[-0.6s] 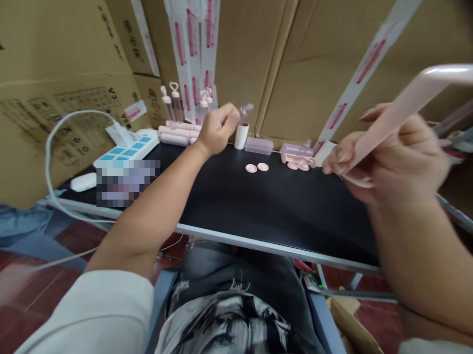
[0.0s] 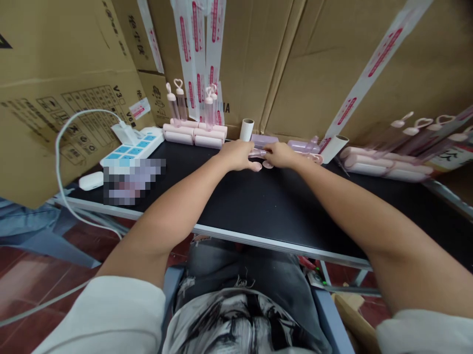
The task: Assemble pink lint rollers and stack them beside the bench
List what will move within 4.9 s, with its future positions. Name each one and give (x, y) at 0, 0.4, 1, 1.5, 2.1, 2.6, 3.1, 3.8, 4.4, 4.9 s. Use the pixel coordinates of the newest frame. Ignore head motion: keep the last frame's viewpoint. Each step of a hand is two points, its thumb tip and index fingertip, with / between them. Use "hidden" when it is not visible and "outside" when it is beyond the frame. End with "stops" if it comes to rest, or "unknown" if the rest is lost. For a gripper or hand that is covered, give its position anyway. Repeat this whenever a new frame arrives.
clear purple handle tube: (254, 152) (258, 155) (257, 152) (256, 150) (275, 152) (301, 139) (282, 137) (282, 134) (285, 154) (282, 153)
left hand: (259, 169)/(249, 157) (260, 168)/(260, 153) (262, 157)/(254, 154) (262, 155)/(251, 153) (264, 159)/(266, 149) (247, 129)/(246, 126) unknown
right hand: (265, 154)/(261, 154) (270, 170)/(264, 167) (265, 163)/(263, 164) (263, 159)/(265, 155) (285, 151)/(291, 160) (298, 141)/(303, 136) (274, 141)/(277, 141) (278, 141)/(284, 129) (298, 148)/(295, 137) (285, 159)/(287, 158)

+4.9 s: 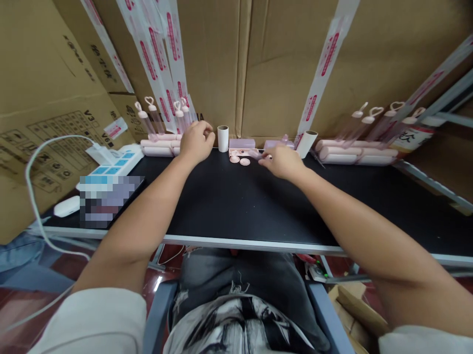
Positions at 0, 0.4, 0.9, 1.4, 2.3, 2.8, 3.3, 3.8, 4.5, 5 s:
clear purple handle tube: (258, 155) (258, 138) (248, 143) (253, 140) stops
pink roller bracket: (188, 145) (188, 145) (188, 145) (188, 145) (191, 146) (233, 144) (224, 128) (234, 131) (258, 149) (246, 163)
clear purple handle tube: (182, 124) (182, 124) (182, 124) (182, 124) (183, 126) (217, 117) (198, 111) (204, 109) (214, 159) (220, 189)
pink heart-loop cap: (179, 109) (179, 109) (179, 109) (179, 109) (180, 110) (204, 91) (179, 93) (189, 90) (196, 158) (200, 199)
white adhesive roll: hidden hidden hidden hidden hidden (236, 157) (230, 140) (235, 147) (266, 163) (248, 177)
translucent purple roller cover: (187, 152) (187, 152) (187, 152) (187, 152) (192, 153) (237, 160) (290, 155) (283, 163) (285, 168) (285, 168)
left hand: (211, 135)/(214, 133) (230, 158)/(233, 157) (223, 154)/(226, 153) (221, 152)/(223, 151) (189, 133)/(177, 122) (226, 126)/(216, 129) (202, 102)/(202, 122) (213, 107)/(212, 124) (265, 155)/(252, 155) (255, 158)/(244, 162)
right hand: (262, 161)/(264, 159) (260, 142)/(267, 135) (246, 149)/(249, 145) (245, 146)/(252, 137) (256, 153)/(261, 143) (244, 169)/(249, 152) (286, 162)/(288, 145) (273, 168)/(275, 153) (254, 167)/(257, 154) (238, 181)/(237, 166)

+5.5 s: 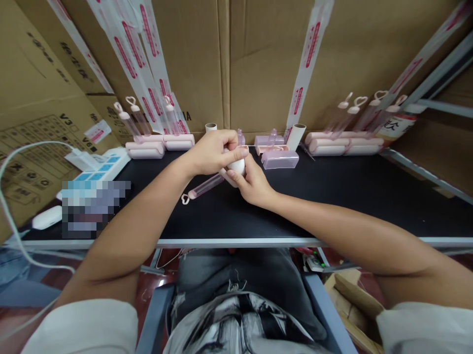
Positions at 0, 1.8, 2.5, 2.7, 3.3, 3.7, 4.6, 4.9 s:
pink roller bracket: (234, 157) (221, 184) stops
clear purple handle tube: (208, 184) (200, 197) stops
pink heart-loop cap: (188, 197) (184, 212) stops
white adhesive roll: (237, 167) (261, 156) (259, 150) (257, 150) (248, 145) (247, 145) (259, 144) (301, 115)
round pink end plug: hidden hidden hidden hidden hidden (271, 148) (273, 176) (273, 176)
round pink end plug: hidden hidden hidden hidden (225, 145) (224, 144) (235, 148) (234, 145)
left hand: (250, 153)/(228, 153) (243, 173)/(245, 162) (239, 164)/(248, 155) (239, 163)/(246, 152) (238, 149)/(236, 138) (236, 149)/(234, 135) (241, 145)/(242, 142) (243, 140)/(238, 142)
right hand: (227, 172)/(228, 156) (257, 151)/(274, 142) (264, 134)/(271, 141) (263, 133)/(268, 143) (269, 142)/(261, 140) (268, 141)/(264, 136) (265, 160)/(269, 142) (306, 109)/(324, 104)

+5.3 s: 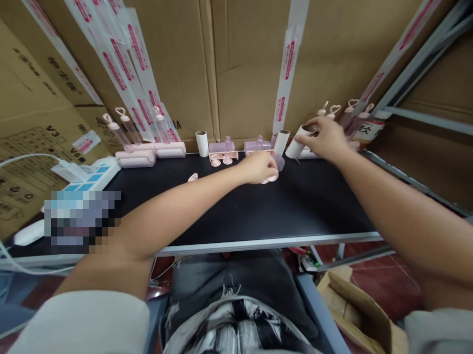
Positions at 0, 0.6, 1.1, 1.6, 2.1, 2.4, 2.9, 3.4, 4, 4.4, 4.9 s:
pink roller bracket: (194, 178) (194, 178) (215, 189) (236, 169) (242, 170) (306, 110) (267, 169) (267, 171) (269, 171) (263, 173) (262, 173)
clear purple handle tube: (194, 201) (198, 197) (201, 195) (218, 175) (225, 175) (191, 149) (208, 159) (212, 162) stops
white adhesive roll: (299, 143) (295, 153) (288, 152) stops
left hand: (274, 173)/(271, 178) (281, 167)/(278, 167) (206, 200)/(198, 197) (228, 184)/(214, 171) (236, 183)/(226, 179) (209, 154)/(198, 165) (218, 162)/(206, 171) (222, 167)/(210, 174) stops
right hand: (292, 142)/(300, 131) (290, 148)/(298, 137) (239, 175)/(243, 179) (232, 167)/(225, 167) (234, 172)/(230, 174) (276, 130)/(281, 128) (270, 167)/(269, 168) (271, 169)/(270, 170) (279, 168)/(274, 168) (267, 176)/(259, 171) (266, 179)/(255, 179)

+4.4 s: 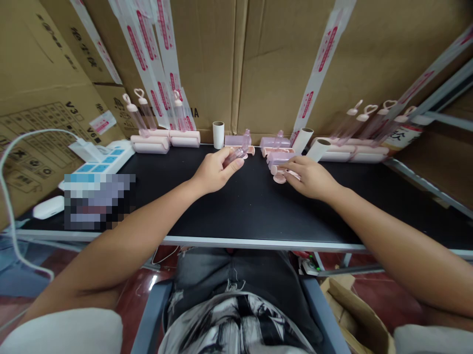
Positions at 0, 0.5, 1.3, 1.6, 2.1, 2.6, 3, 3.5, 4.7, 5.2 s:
clear purple handle tube: (234, 156) (235, 157) (237, 158) (241, 164) (240, 163) (241, 164) (241, 163) (248, 176) (319, 139) (309, 157)
pink heart-loop cap: hidden hidden hidden hidden hidden hidden hidden hidden (245, 153) (281, 165)
left hand: (243, 161)/(230, 166) (244, 162)/(230, 167) (245, 165)/(232, 169) (247, 171)/(235, 173) (247, 171)/(235, 172) (247, 172)/(234, 173) (246, 172)/(233, 173) (251, 186)/(246, 179) (253, 155)/(248, 161) (282, 173)/(272, 172)
right hand: (285, 174)/(276, 169) (283, 177)/(270, 176) (279, 174)/(269, 172) (295, 157)/(288, 154) (302, 159)/(300, 162) (301, 172)/(304, 170) (296, 170)/(305, 168) (265, 175)/(265, 172) (317, 129)/(322, 135) (305, 162)/(310, 159)

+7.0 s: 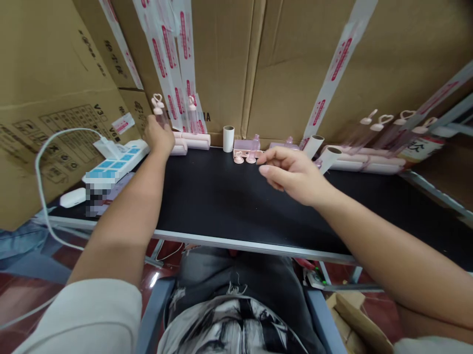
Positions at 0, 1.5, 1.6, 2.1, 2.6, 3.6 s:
pink roller frame with handle: hidden (206, 127) (206, 126) (209, 130) (228, 155) (214, 158)
white adhesive roll: hidden (228, 143) (228, 143) (232, 149) (250, 160) (242, 163)
right hand: (254, 171)/(260, 166) (245, 169)/(235, 157) (245, 168)/(234, 157) (234, 162)/(234, 144) (240, 163)/(245, 148) (231, 168)/(237, 157)

